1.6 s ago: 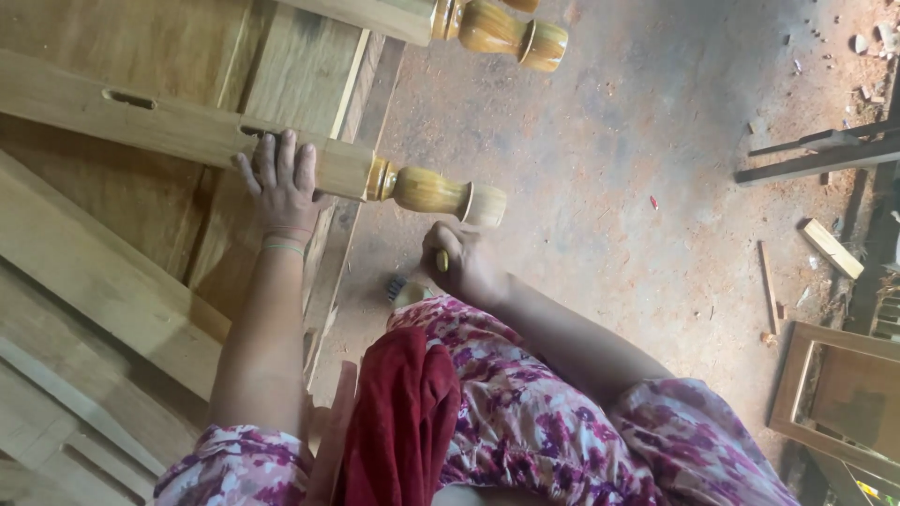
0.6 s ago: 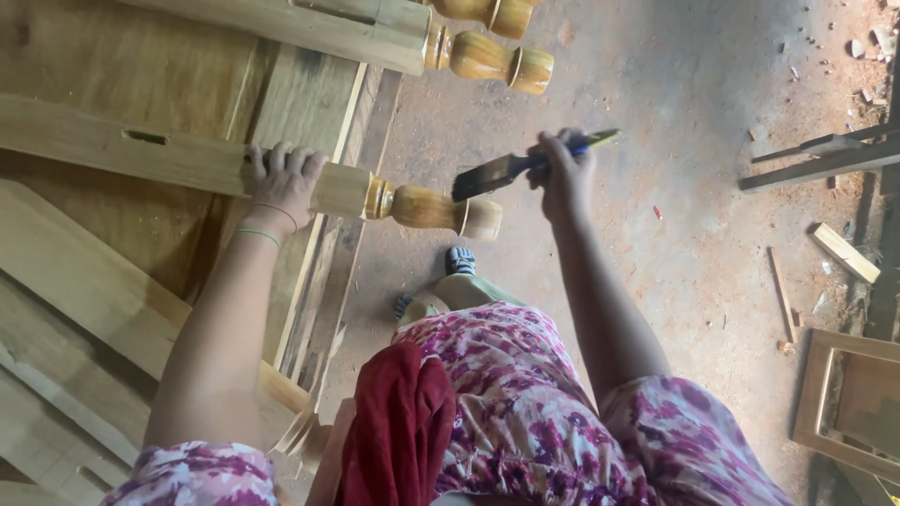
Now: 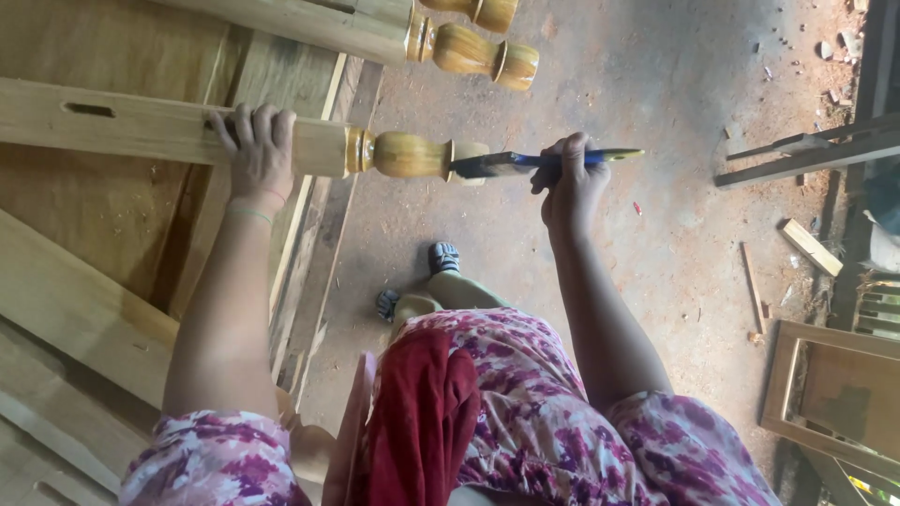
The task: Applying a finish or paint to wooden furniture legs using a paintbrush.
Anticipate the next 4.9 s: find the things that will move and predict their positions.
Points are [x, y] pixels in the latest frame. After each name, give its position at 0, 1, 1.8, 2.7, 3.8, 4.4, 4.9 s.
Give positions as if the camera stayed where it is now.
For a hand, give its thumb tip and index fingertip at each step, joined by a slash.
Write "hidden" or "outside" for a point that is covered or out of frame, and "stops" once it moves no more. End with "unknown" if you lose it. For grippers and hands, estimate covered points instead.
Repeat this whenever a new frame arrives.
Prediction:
blue-handled paintbrush: [546, 162] [470, 129] [437, 170] [364, 273] [464, 201] [502, 192] [505, 183]
wooden furniture leg with turned end: [225, 136] [194, 152] [196, 150] [196, 150] [199, 140] [205, 130] [211, 135]
left hand: [279, 153]/[286, 117] [314, 213]/[285, 162] [314, 212]/[283, 158] [315, 213]/[284, 158] [313, 201]/[291, 152] [303, 187]/[279, 139] [285, 183]/[272, 142]
right hand: [581, 128]/[557, 153] [457, 119]/[465, 120] [420, 164]/[424, 164] [359, 274]/[359, 265] [459, 214]/[462, 203] [503, 196]/[511, 179] [512, 169]/[514, 156]

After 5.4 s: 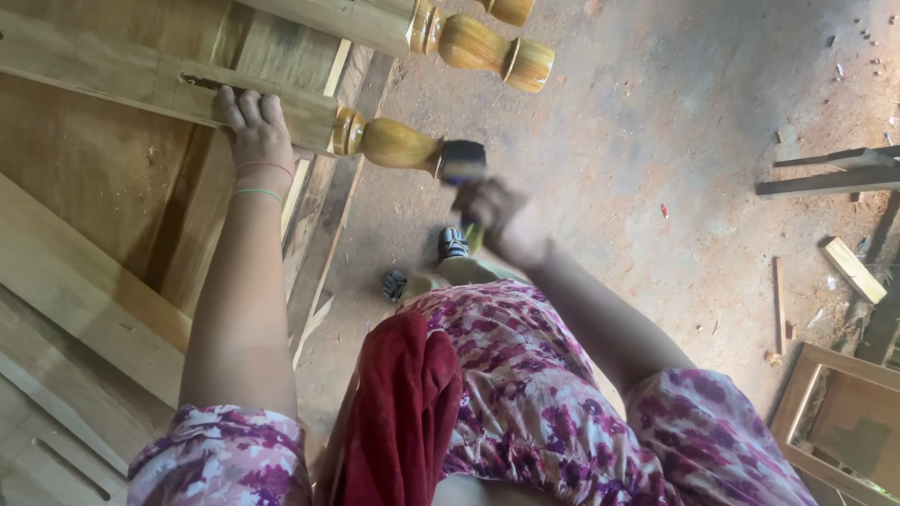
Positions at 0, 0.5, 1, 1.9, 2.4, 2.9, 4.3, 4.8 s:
blue-handled paintbrush: [468, 194] [499, 138] [489, 130] [547, 114] [477, 219] [513, 138] [565, 119] [559, 171]
wooden furniture leg with turned end: [214, 96] [216, 100] [220, 96] [227, 93] [223, 89] [223, 92] [216, 105] [212, 125]
left hand: [285, 144]/[272, 103] [288, 158]/[274, 110] [286, 146]/[279, 108] [291, 148]/[281, 103] [282, 128]/[283, 107] [279, 130]/[280, 107] [291, 156]/[270, 125] [301, 208]/[267, 173]
right hand: [469, 186]/[479, 174] [495, 127]/[505, 119] [482, 132]/[483, 126] [542, 97]/[554, 96] [479, 213]/[490, 214] [516, 129]/[528, 122] [565, 101]/[582, 103] [564, 151]/[578, 159]

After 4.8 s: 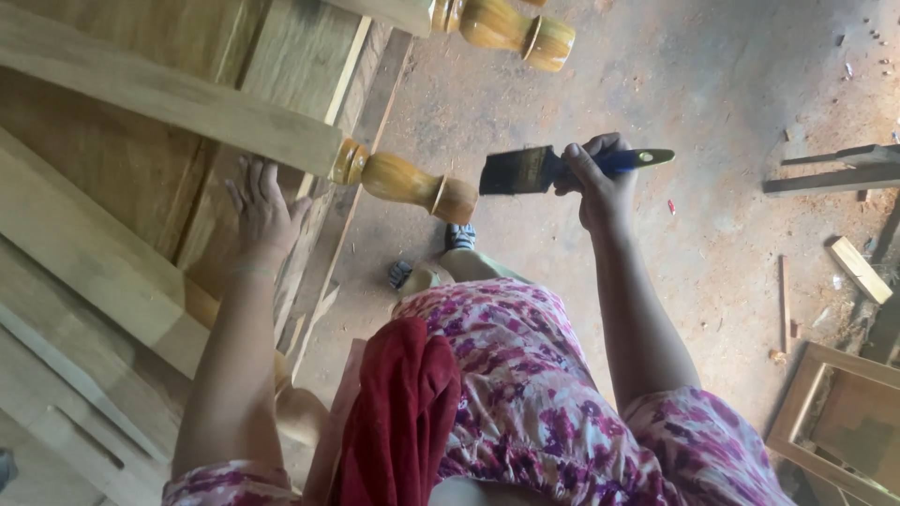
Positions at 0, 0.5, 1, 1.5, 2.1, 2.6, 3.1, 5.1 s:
blue-handled paintbrush: [570, 166] [454, 149] [462, 107] [475, 107] [486, 174] [492, 219] [474, 253] [528, 166]
wooden furniture leg with turned end: [219, 114] [209, 107] [206, 98] [216, 106] [222, 130] [232, 131] [243, 136] [243, 134]
left hand: [308, 199]/[274, 163] [269, 133]/[246, 117] [269, 127]/[244, 113] [268, 133]/[240, 110] [267, 152]/[235, 130] [269, 163]/[238, 138] [264, 168]/[240, 143] [264, 156]/[239, 135]
right hand: [575, 146]/[589, 154] [453, 137]/[460, 131] [460, 96]/[462, 92] [473, 94]/[478, 92] [487, 161]/[499, 151] [489, 214]/[503, 211] [469, 253]/[478, 259] [525, 159]/[536, 158]

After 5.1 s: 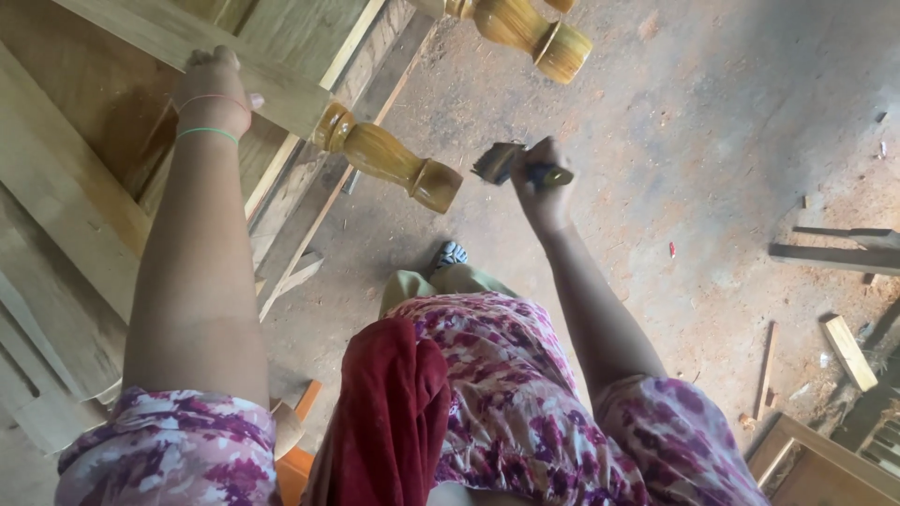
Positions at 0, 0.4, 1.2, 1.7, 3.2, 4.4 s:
blue-handled paintbrush: [522, 167] [540, 166] [431, 261] [523, 121] [633, 259] [524, 218]
wooden furniture leg with turned end: [229, 70] [227, 67] [227, 59] [214, 44] [306, 57] [293, 42]
left hand: [248, 99]/[225, 70] [245, 101]/[224, 70] [253, 95]/[228, 67] [255, 91]/[232, 63] [347, 133]/[353, 66] [356, 115]/[363, 34]
right hand: [521, 159]/[532, 160] [542, 154]/[554, 159] [439, 259]/[432, 258] [516, 114]/[523, 116] [630, 253]/[633, 257] [513, 226]/[533, 226]

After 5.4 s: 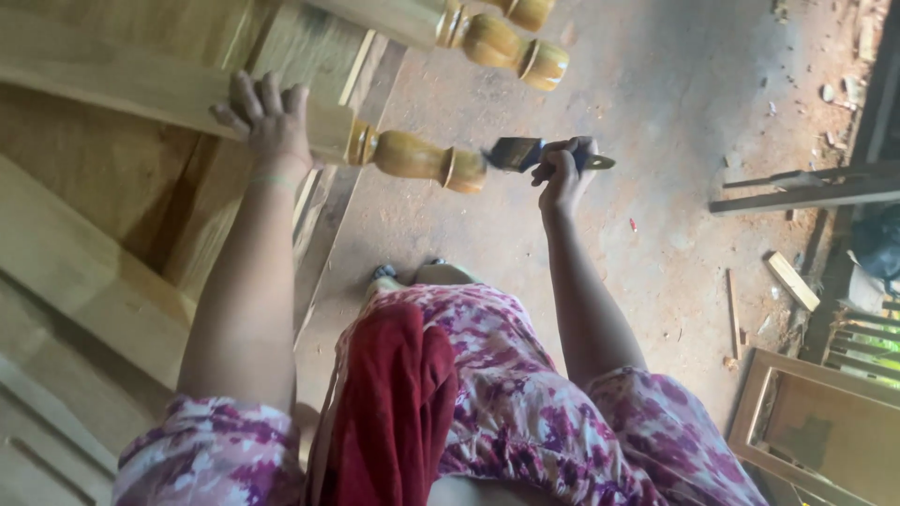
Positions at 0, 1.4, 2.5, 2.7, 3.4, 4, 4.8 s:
blue-handled paintbrush: [546, 157] [549, 159] [557, 156] [531, 167] [506, 157] [504, 161] [427, 131]
left hand: [314, 162]/[305, 89] [285, 132]/[293, 116] [283, 131]/[290, 120] [284, 138]/[290, 120] [282, 122]/[290, 115] [282, 126]/[286, 117] [289, 129]/[292, 120]
right hand: [555, 163]/[570, 151] [553, 151]/[567, 158] [568, 139]/[583, 142] [550, 142]/[561, 142] [508, 141]/[518, 145] [502, 141]/[516, 144] [417, 96]/[421, 107]

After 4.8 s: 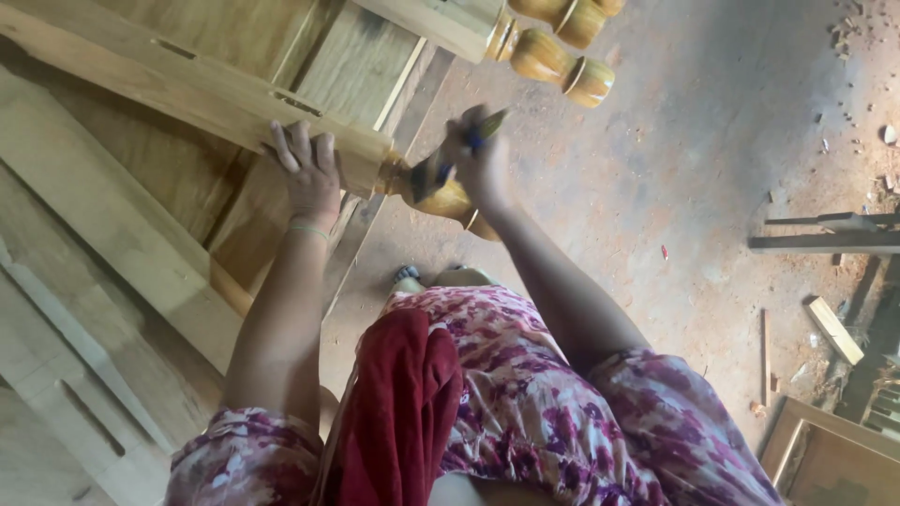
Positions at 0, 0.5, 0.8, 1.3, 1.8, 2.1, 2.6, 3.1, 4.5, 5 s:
blue-handled paintbrush: [457, 152] [466, 136] [446, 201] [471, 123] [468, 168] [496, 163] [488, 149] [525, 137] [673, 308] [667, 425]
wooden furniture leg with turned end: [273, 119] [273, 116] [276, 119] [272, 118] [273, 108] [284, 100] [287, 103] [284, 105] [270, 141] [322, 76]
left hand: [323, 140]/[327, 132] [326, 139]/[330, 132] [325, 134]/[330, 128] [318, 147]/[325, 136] [318, 147]/[334, 116] [339, 138]/[349, 94] [340, 155]/[352, 95] [341, 159]/[354, 101] [240, 92]/[170, 119] [259, 23]/[201, 29]
right hand: [450, 117]/[454, 128] [479, 115]/[488, 124] [447, 173]/[459, 182] [474, 115]/[485, 115] [477, 160]/[485, 155] [500, 158]/[511, 155] [499, 131]/[506, 128] [535, 108]/[537, 100] [685, 295]/[695, 296] [679, 420]/[690, 421]

